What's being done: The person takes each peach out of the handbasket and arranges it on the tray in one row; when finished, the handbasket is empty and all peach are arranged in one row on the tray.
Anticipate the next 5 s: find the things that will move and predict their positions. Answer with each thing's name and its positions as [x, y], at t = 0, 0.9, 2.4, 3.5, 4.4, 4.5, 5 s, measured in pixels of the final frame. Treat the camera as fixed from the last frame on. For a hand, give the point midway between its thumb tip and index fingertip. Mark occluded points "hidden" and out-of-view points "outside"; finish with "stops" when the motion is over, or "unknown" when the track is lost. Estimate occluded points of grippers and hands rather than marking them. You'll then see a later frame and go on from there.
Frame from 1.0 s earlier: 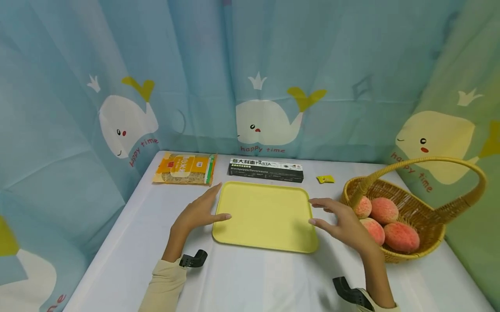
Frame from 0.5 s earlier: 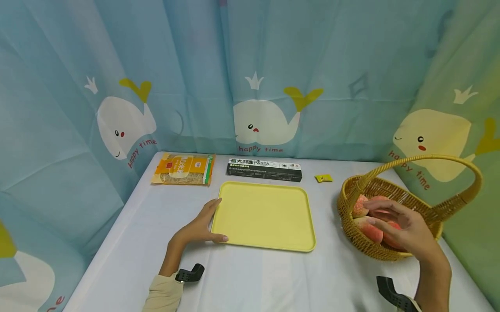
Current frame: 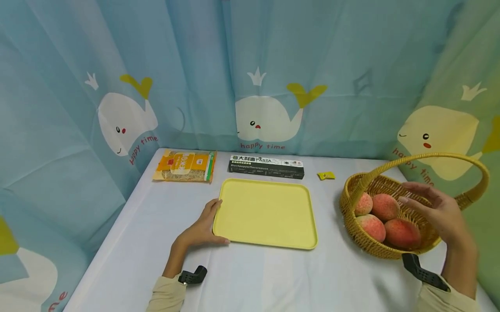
pink peach: [384, 206] [384, 206] [386, 204] [392, 200] [362, 220] [357, 219] [326, 205]
right hand: [411, 194] [401, 200] [395, 201] [402, 200] [372, 221] [367, 221] [336, 208]

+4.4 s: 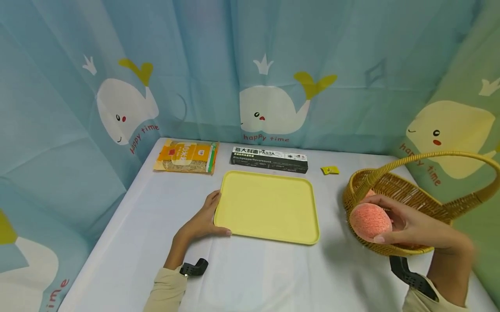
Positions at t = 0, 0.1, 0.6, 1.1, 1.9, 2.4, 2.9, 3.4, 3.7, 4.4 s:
pink peach: [370, 222] [366, 221] [333, 205] [293, 193] [261, 194] [247, 190] [238, 186] [233, 185] stops
right hand: [378, 221] [372, 220] [341, 206] [301, 193] [269, 194] [253, 190] [245, 185] [240, 184] stops

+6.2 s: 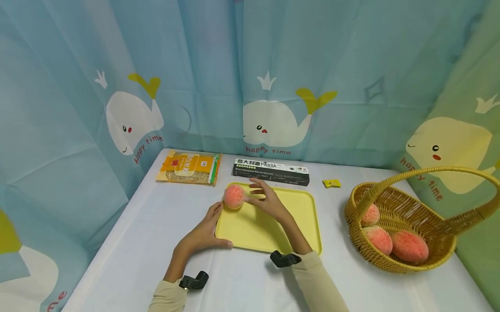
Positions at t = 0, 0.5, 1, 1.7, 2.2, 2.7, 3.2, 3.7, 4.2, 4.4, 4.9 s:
right hand: [257, 188] [276, 184] [310, 207] [375, 231] [403, 219] [393, 202] [384, 206] [374, 210] [372, 212] [373, 211] [382, 206]

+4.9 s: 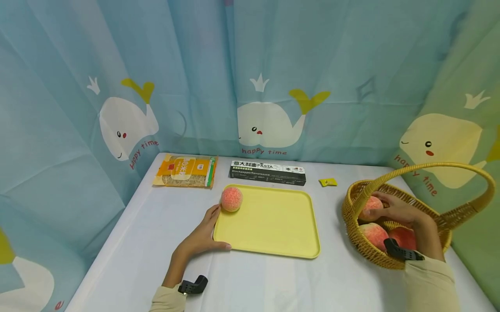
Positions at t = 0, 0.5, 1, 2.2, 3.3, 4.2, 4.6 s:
pink and cream peach: [371, 208] [379, 206] [385, 207] [389, 231] [324, 217] [290, 205] [282, 205]
right hand: [378, 203] [384, 202] [389, 204] [391, 223] [327, 214] [296, 202] [288, 201]

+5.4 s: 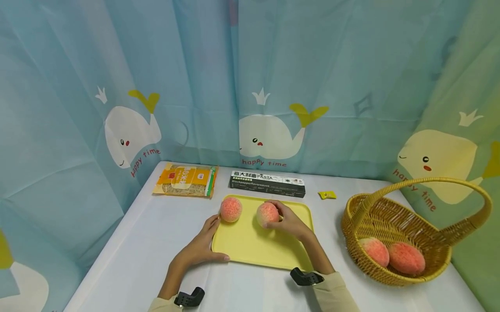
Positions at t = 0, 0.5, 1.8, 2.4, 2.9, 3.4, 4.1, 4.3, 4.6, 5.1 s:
pink and cream peach: [267, 215] [259, 215] [254, 212] stops
right hand: [274, 212] [265, 214] [263, 210] [262, 210] [263, 210] [263, 210] [264, 209] [264, 209] [266, 208] [273, 206]

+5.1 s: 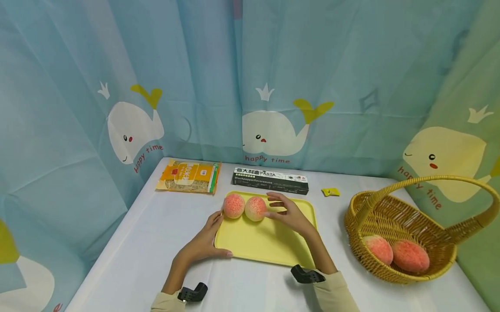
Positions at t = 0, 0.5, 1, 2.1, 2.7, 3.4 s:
right hand: [276, 203] [287, 205] [301, 212] [378, 229] [398, 223] [406, 223]

